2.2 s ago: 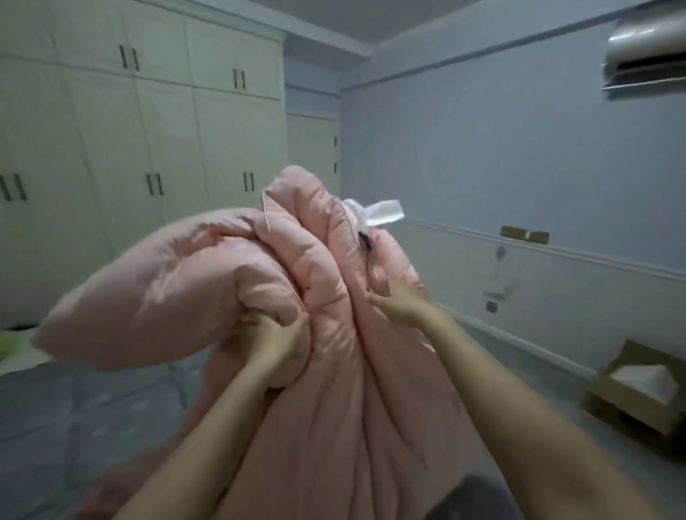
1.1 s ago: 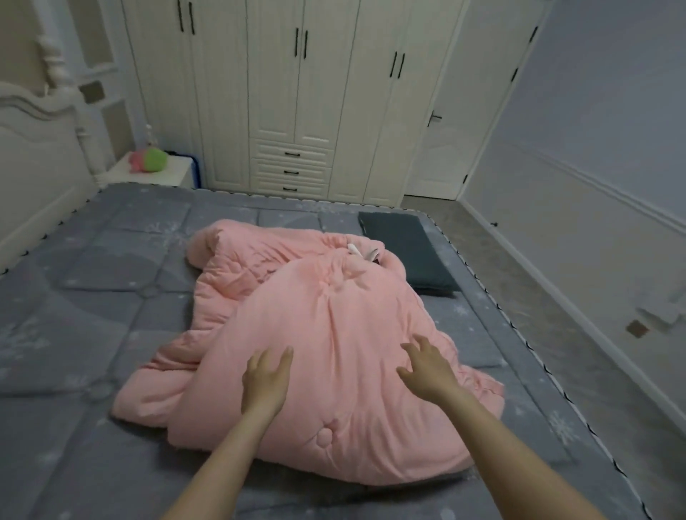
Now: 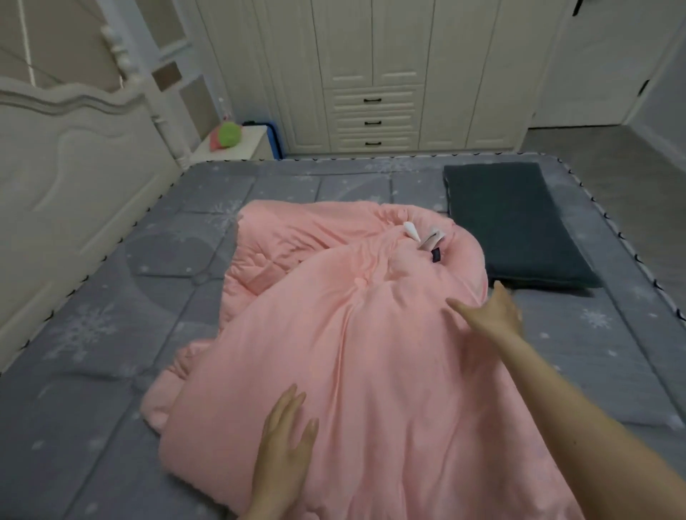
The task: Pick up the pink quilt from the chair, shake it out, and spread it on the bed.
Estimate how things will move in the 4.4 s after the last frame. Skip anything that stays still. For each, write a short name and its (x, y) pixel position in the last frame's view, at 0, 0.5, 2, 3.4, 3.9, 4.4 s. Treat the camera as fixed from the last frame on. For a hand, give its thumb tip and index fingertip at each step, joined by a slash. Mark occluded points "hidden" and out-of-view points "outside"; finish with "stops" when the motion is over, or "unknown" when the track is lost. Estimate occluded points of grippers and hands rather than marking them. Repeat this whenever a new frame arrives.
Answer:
pink quilt: (348, 359) (343, 359) (259, 434) (317, 425) (315, 455) (367, 376)
left hand: (316, 415)/(308, 392) (284, 446)/(316, 423) outside outside outside outside
right hand: (445, 299)/(495, 285) (423, 289)/(451, 292) outside outside outside outside

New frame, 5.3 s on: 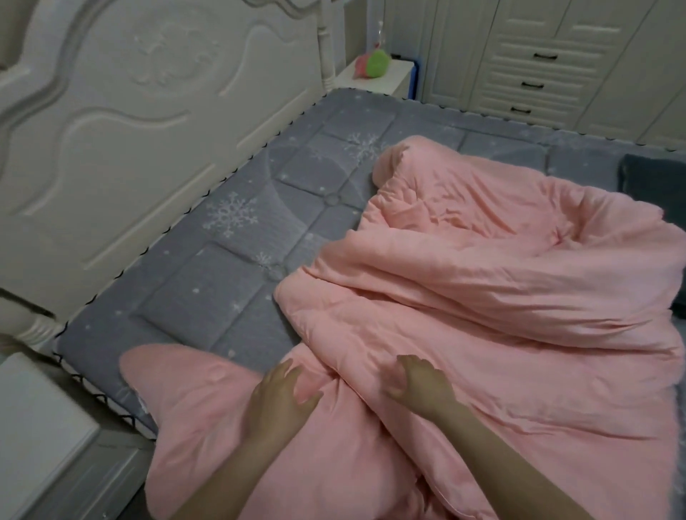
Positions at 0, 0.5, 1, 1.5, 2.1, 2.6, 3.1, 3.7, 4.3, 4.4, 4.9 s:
pink quilt: (461, 338) (436, 338) (481, 336) outside outside (465, 337) (465, 337) (465, 337) (465, 337) (458, 347) (473, 320)
left hand: (321, 396)/(302, 379) (331, 369)/(311, 351) (328, 312)/(318, 317) outside unknown
right hand: (384, 388)/(399, 354) (387, 373)/(380, 371) (504, 410)/(496, 420) outside unknown

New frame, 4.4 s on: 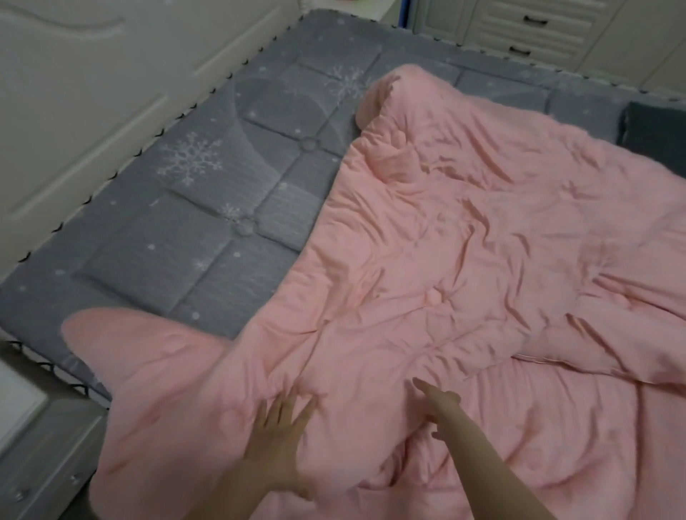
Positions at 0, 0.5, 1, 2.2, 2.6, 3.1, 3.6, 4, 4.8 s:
pink quilt: (439, 306) (458, 278) (288, 158) (356, 243) (356, 243) (329, 248) (321, 291) (230, 337) (141, 263)
left hand: (315, 498)/(313, 395) (240, 297)/(250, 307) outside (49, 311)/(50, 297) (42, 321)/(58, 308) (67, 313)/(77, 273) (75, 337)/(80, 333) outside outside
right hand: (409, 380)/(441, 401) (408, 263)/(411, 283) outside (200, 226)/(198, 210) (186, 287)/(203, 289) (157, 341)/(189, 333) (169, 420)/(179, 417) (68, 501)/(83, 495) (63, 353)/(84, 351)

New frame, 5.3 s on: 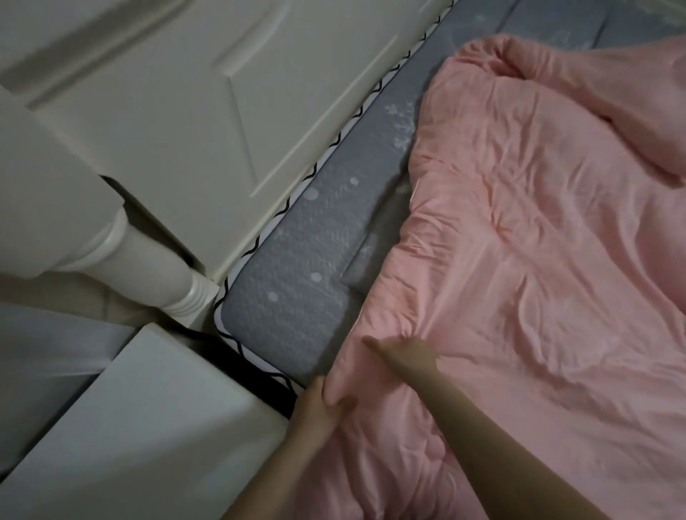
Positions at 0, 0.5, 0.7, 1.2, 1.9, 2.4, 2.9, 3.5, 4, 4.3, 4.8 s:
pink quilt: (525, 273) (549, 241) (621, 217) (497, 138) (466, 241) (472, 252) (522, 254) (627, 314) stops
left hand: (354, 398)/(337, 387) (353, 330)/(363, 324) (372, 233)/(381, 226) outside (266, 329)/(229, 312) (308, 324)/(245, 296) (315, 284)/(286, 248) outside unknown
right hand: (368, 336)/(385, 354) (409, 279)/(422, 311) (461, 173)/(477, 211) outside (371, 265)/(371, 254) (404, 350)/(398, 333) (425, 298)/(421, 292) outside unknown

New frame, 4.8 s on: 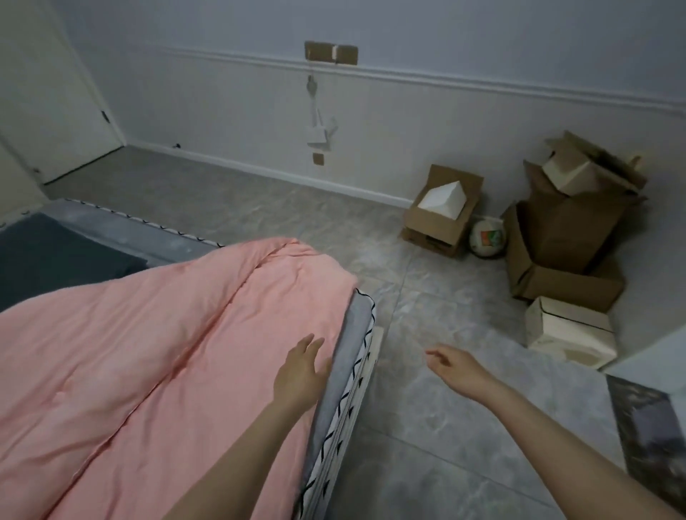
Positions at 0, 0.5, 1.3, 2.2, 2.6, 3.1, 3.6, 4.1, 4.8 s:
pink quilt: (161, 375) (161, 375) (161, 375) (161, 375) (242, 325) (284, 335) (334, 317) (335, 285) (335, 285)
left hand: (328, 355)/(321, 336) (401, 249)/(393, 243) (321, 216)/(320, 226) (360, 333)/(328, 330) (320, 337)/(313, 336) (366, 341)/(362, 344) (442, 351)/(430, 340) (393, 257)/(371, 272) (316, 99)/(323, 103)
right hand: (429, 360)/(423, 356) (495, 243)/(491, 248) (395, 176)/(391, 180) (337, 271)/(327, 267) (351, 286)/(342, 284) (404, 280)/(393, 278) (440, 270)/(430, 268) (380, 223)/(376, 226) (346, 75)/(351, 89)

